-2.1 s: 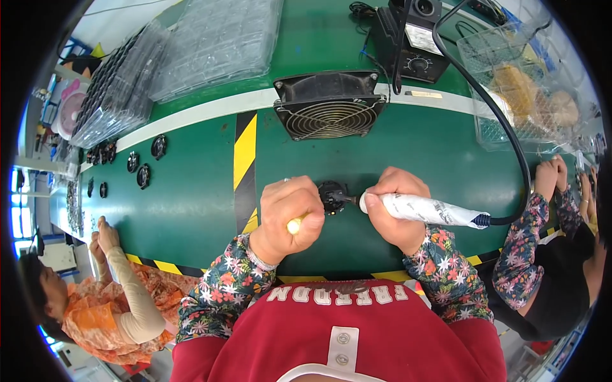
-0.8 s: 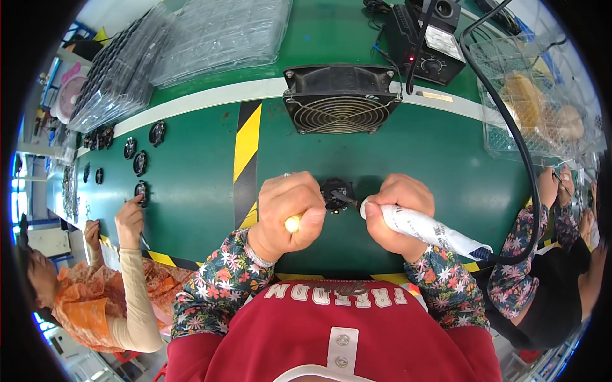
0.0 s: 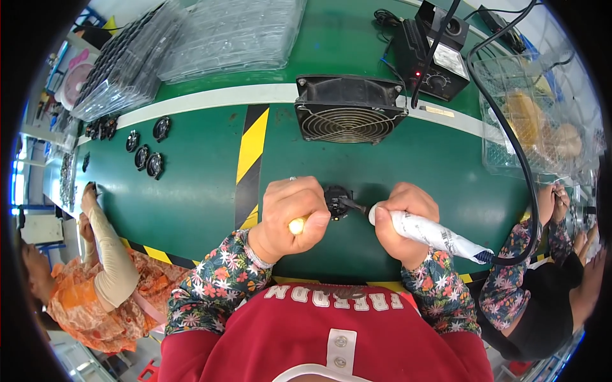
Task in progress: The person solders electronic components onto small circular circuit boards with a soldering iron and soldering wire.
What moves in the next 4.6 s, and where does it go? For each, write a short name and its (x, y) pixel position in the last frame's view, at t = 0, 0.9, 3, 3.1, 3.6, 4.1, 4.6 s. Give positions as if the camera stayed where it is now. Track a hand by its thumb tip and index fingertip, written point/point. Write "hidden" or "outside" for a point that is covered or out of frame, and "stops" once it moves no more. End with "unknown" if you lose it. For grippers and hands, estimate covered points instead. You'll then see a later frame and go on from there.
white-handled soldering iron: (425, 231) (427, 230) (419, 237) (419, 238) (422, 232) (444, 215) (439, 205)
yellow-handled pick tool: (297, 225) (302, 224) (302, 215) (302, 215) (307, 223) (265, 195) (271, 192)
left hand: (333, 212)/(321, 215) (341, 212)/(321, 215) (340, 201)/(320, 207) (340, 201)/(320, 207) (334, 210)/(326, 213) (335, 219)/(339, 200) (343, 211)/(346, 191)
right hand: (381, 207)/(393, 212) (381, 209)/(392, 212) (371, 215)/(387, 217) (371, 216)/(386, 217) (380, 212)/(391, 216) (413, 193)/(420, 196) (417, 188)/(423, 190)

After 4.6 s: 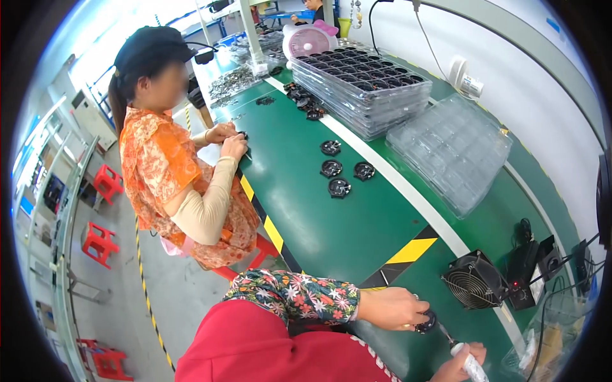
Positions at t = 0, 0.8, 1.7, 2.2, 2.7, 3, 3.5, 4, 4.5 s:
white-handled soldering iron: (471, 363) (472, 372) (469, 378) (451, 360) (447, 358) (447, 356) (449, 354) (465, 368) (460, 370)
yellow-handled pick tool: (385, 280) (392, 288) (412, 326) (407, 316) (406, 312) (406, 311) (354, 271) (307, 231) (302, 217)
round black circuit board: (426, 321) (430, 329) outside hidden hidden hidden hidden hidden hidden
round black circuit board: (339, 188) (339, 188) (339, 188) (339, 188) (339, 188) (339, 188) (339, 188) (339, 188) (358, 200)
left hand: (414, 329)/(427, 319) (419, 341)/(434, 330) (405, 380)/(418, 373) (398, 370)/(412, 363) (397, 365)/(407, 360) (404, 358)/(411, 357) (406, 351)/(413, 350) (364, 220)/(366, 208) (363, 213)/(352, 208)
right hand: (470, 345)/(468, 350) (475, 350)/(474, 354) (467, 354)/(470, 355) (449, 334)/(455, 339) (446, 333)/(450, 339) (445, 332)/(450, 339) (446, 327)/(450, 331) (461, 346)/(464, 348) (454, 345)/(457, 347)

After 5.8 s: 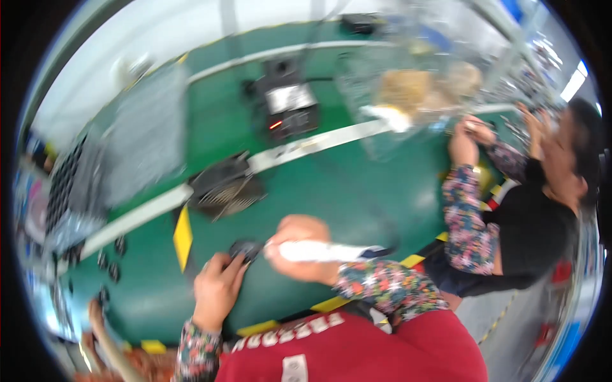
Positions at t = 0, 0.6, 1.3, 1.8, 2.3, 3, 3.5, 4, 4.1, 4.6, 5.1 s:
white-handled soldering iron: (316, 251) (324, 246) (329, 239) (327, 229) (325, 228) (314, 240) (309, 245) (306, 247) (306, 247) (307, 251) (305, 261)
yellow-handled pick tool: hidden (186, 296) (214, 290) (225, 274) (225, 275) (209, 279) (211, 282) (210, 281) (211, 280) stops
left hand: (247, 271)/(245, 258) (250, 276)/(241, 255) (222, 272)/(227, 271) (236, 257)/(226, 268) (234, 255)/(225, 270) (225, 255)/(218, 271) (227, 256)/(223, 270) (225, 252)/(224, 267) (224, 251)/(224, 266) stops
right hand: (272, 249)/(279, 246) (283, 244)/(289, 239) (295, 239)/(302, 235) (297, 226)/(304, 224) (294, 221)/(301, 223) (277, 240)/(281, 239) (271, 244)/(277, 245) (264, 247)/(271, 245) (264, 248)/(271, 246) (265, 250)/(273, 247) (263, 255)/(272, 254)

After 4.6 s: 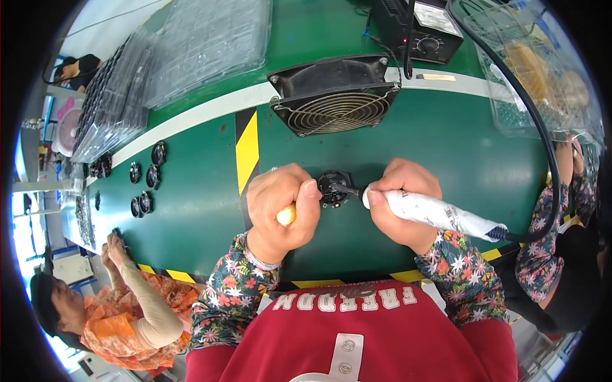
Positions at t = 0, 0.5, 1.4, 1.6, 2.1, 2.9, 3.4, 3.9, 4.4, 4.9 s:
white-handled soldering iron: (428, 211) (424, 223) (425, 219) (426, 218) (433, 214) (428, 220) (431, 217) (437, 206) stops
yellow-handled pick tool: (286, 216) (289, 212) (294, 210) (294, 209) (301, 206) (303, 207) (307, 204) (332, 193) (334, 189) (307, 197)
left hand: (319, 180)/(306, 202) (322, 176)/(306, 200) (327, 177)/(310, 198) (327, 175)/(312, 196) (325, 174)/(314, 196) (327, 174)/(313, 196) (330, 173)/(314, 196) (350, 172)/(327, 191) (349, 169)/(327, 187) (326, 169)/(308, 195)
right hand: (372, 191)/(386, 191) (369, 198)/(382, 200) (370, 199)/(384, 198) (371, 198)/(385, 197) (378, 193)/(390, 194) (379, 197)/(390, 195) (381, 193)/(394, 195) (398, 184)/(408, 188) (403, 176)/(411, 182) (390, 185)/(400, 190)

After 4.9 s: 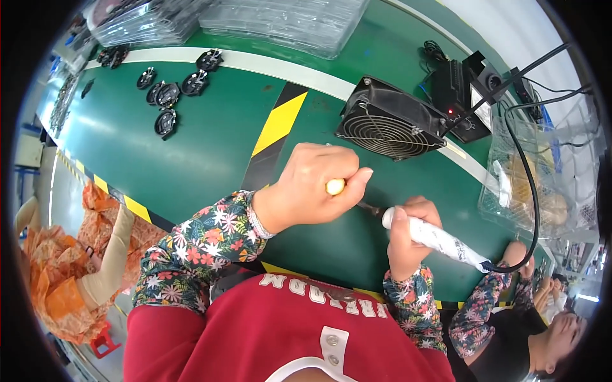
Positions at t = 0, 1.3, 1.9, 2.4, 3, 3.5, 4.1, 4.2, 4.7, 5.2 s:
white-handled soldering iron: (432, 237) (427, 241) (427, 236) (428, 236) (439, 236) (430, 239) (444, 236) (456, 237) stops
yellow-handled pick tool: (336, 186) (339, 186) (339, 185) (344, 180) (346, 212) (243, 175) (265, 175) (311, 188) (329, 342) hidden
round black circuit board: hidden hidden hidden hidden hidden (337, 195) (354, 195) (393, 212) hidden hidden
left hand: (363, 171)/(338, 185) (371, 173)/(344, 183) (373, 174)/(345, 182) (376, 169)/(351, 179) (382, 195)/(377, 188) (323, 213)/(339, 196) (339, 209)/(340, 202) (375, 224)/(387, 214) outside/(356, 364) unknown
right hand: (398, 208)/(403, 215) (393, 213)/(403, 218) (392, 210)/(401, 215) (390, 210)/(402, 213) (410, 204)/(414, 210) (403, 209)/(408, 213) (431, 211)/(435, 211) (449, 209)/(447, 210) (437, 203)/(440, 206) (438, 204)/(440, 208)

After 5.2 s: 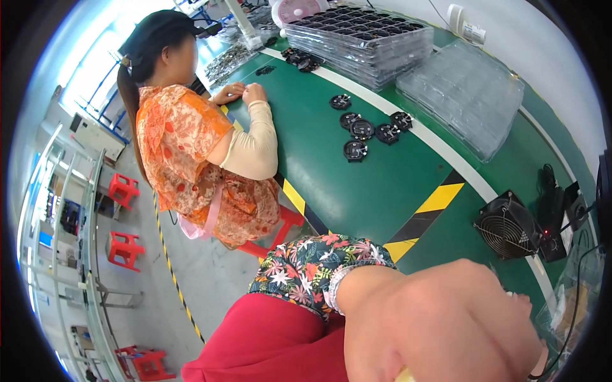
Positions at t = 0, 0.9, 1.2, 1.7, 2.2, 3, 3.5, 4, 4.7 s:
white-handled soldering iron: (516, 325) (515, 322) (514, 323) (515, 316) (515, 320) (514, 325) (512, 327) (501, 323) (502, 326)
yellow-handled pick tool: (405, 376) (430, 369) (437, 366) (432, 377) (461, 377) (339, 231) (311, 197) (379, 211) (413, 214)
round black circuit board: (356, 150) (356, 150) (356, 150) (356, 150) (356, 150) (353, 153) (367, 169) (448, 248) (469, 268)
right hand: (515, 297)/(515, 301) (515, 300)/(516, 302) (515, 300)/(516, 303) (518, 300)/(518, 302) (518, 299)/(518, 301) (514, 299)/(514, 304) (515, 298)/(514, 303) (494, 292)/(501, 293) (492, 292)/(500, 296)

